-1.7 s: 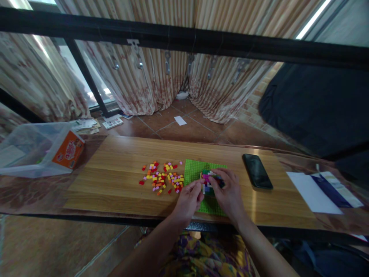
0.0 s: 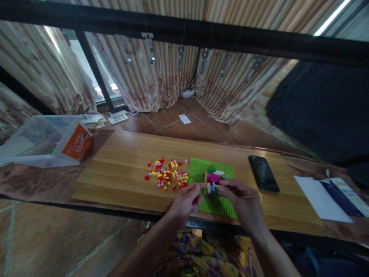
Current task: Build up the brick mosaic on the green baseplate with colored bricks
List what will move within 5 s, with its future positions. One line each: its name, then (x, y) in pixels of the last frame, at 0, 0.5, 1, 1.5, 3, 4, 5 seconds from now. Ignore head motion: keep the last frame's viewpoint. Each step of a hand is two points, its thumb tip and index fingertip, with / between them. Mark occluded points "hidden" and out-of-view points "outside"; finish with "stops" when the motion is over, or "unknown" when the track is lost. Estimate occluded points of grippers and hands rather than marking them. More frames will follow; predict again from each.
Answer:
handful of magenta bricks: hidden hidden hidden hidden hidden (198, 209) (205, 216)
small magenta brick: hidden hidden (200, 204) hidden (210, 177) hidden hidden
left hand: (201, 186)/(205, 186) (207, 183)/(210, 181) (196, 180)/(199, 179) (195, 186)/(198, 187) (211, 191)/(210, 178) (194, 188)/(208, 193) (203, 191)/(218, 197)
right hand: (219, 188)/(221, 184) (214, 180)/(207, 178) (217, 194)/(211, 191) (201, 208)/(196, 207) (214, 177)/(212, 176) (213, 210)/(206, 204) (213, 212)/(205, 210)

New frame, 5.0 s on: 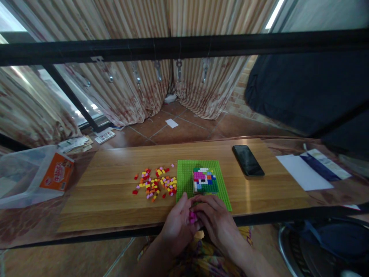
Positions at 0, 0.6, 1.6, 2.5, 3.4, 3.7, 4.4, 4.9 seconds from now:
handful of magenta bricks: (193, 219) (184, 211) hidden hidden (189, 212) (186, 211) stops
small magenta brick: hidden (217, 179) (205, 174) (204, 175) hidden hidden hidden hidden
left hand: (188, 193)/(203, 196) (188, 197)/(192, 197) (194, 205)/(196, 197) (194, 198)/(198, 205) (188, 193)/(196, 190) (187, 194)/(195, 193) stops
right hand: (200, 212)/(193, 212) (219, 181)/(215, 178) (209, 175)/(205, 175) (206, 172)/(209, 167) (195, 207)/(189, 204) (208, 195)/(204, 193) (207, 179)/(206, 177) (211, 178)/(209, 174)

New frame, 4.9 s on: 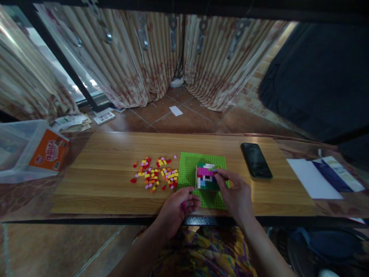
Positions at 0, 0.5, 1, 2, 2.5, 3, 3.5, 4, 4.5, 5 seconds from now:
handful of magenta bricks: (184, 206) (184, 206) (184, 206) (186, 204) (184, 206) (185, 207) (188, 206) (192, 209) hidden hidden
small magenta brick: hidden hidden hidden hidden hidden hidden hidden hidden (192, 212) (215, 176)
left hand: (189, 190)/(194, 190) (189, 191)/(195, 190) (191, 191)/(195, 190) (177, 185)/(194, 186) (180, 189)/(194, 190) (181, 190)/(193, 193) (183, 190)/(196, 192) (182, 189)/(200, 191) (184, 192)/(202, 192) (197, 197)/(201, 192)
right hand: (217, 176)/(215, 171) (215, 173)/(214, 169) (215, 172)/(216, 166) (190, 209)/(186, 208) (220, 177)/(216, 175) (215, 173)/(215, 168) (215, 172)/(215, 166) (202, 206)/(196, 202) (195, 213)/(192, 211) (217, 178)/(217, 180)

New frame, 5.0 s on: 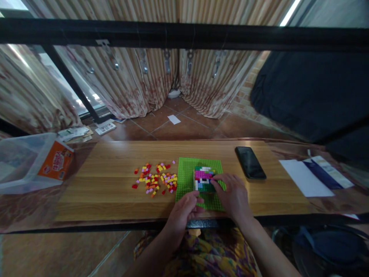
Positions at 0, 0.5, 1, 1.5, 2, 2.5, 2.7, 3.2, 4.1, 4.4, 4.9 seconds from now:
handful of yellow bricks: hidden hidden hidden hidden hidden hidden hidden hidden (134, 197) (135, 200) (144, 203)
left hand: (195, 198)/(199, 194) (196, 200)/(199, 201) (196, 200)/(198, 201) (195, 201)/(198, 202) (154, 200)/(156, 195) (139, 184)/(144, 179) (140, 183)/(145, 181) (141, 184)/(141, 183) (136, 185)/(138, 189) (138, 188)/(140, 193) (147, 189)/(153, 191)
right hand: (213, 180)/(213, 181) (212, 178)/(210, 178) (214, 175)/(212, 174) (213, 175)/(214, 171) (179, 188)/(174, 185) (179, 182)/(175, 180) (178, 181)/(174, 180) (177, 181)/(174, 180) (177, 175)/(175, 172) (176, 176)/(177, 175) (170, 179)/(169, 178)

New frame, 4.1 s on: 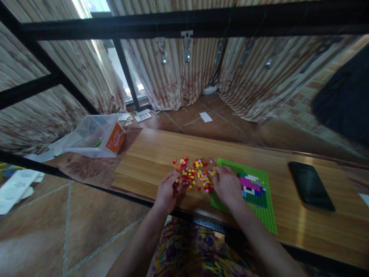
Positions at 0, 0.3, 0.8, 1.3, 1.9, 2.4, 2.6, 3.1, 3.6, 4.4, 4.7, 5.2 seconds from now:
handful of yellow bricks: (176, 184) (176, 187) (185, 192) (186, 196) (195, 203) (192, 205) (185, 202) (185, 199) (187, 198) (188, 197) (188, 197) (191, 196)
left hand: (180, 173)/(179, 178) (181, 177)/(181, 181) (189, 180)/(194, 183) (191, 184)/(194, 186) (200, 190)/(205, 197) (198, 191)/(199, 196) (191, 189)/(193, 192) (190, 186)/(194, 189) (192, 185)/(196, 190) (192, 185)/(195, 190) (192, 185)/(195, 189) (192, 184)/(198, 188)
right hand: (216, 174)/(213, 171) (214, 174)/(213, 174) (210, 176)/(208, 174) (208, 170)/(205, 169) (203, 195)/(200, 192) (208, 186)/(204, 184) (206, 176)/(204, 176) (212, 177)/(206, 177) (209, 179)/(205, 180) (204, 177)/(199, 179) (207, 179)/(204, 180) (203, 181)/(197, 180)

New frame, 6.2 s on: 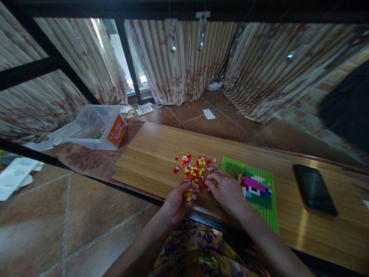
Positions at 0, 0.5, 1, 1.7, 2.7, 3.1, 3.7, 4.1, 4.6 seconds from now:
handful of yellow bricks: (189, 195) (191, 197) (190, 195) (186, 194) (189, 198) (188, 191) (180, 191) stops
left hand: (192, 183)/(196, 186) (193, 184)/(199, 187) (191, 182)/(196, 186) (189, 181)/(194, 185) (197, 180)/(198, 186) (194, 182)/(195, 185) (184, 177)/(185, 184) (186, 178)/(188, 182) (187, 178)/(189, 183)
right hand: (207, 180)/(206, 182) (206, 180)/(205, 183) (204, 170)/(202, 171) (197, 174)/(197, 173) (201, 185)/(193, 175) (207, 177)/(202, 175) (204, 164)/(203, 165) (200, 164)/(197, 162) (202, 167)/(200, 164)

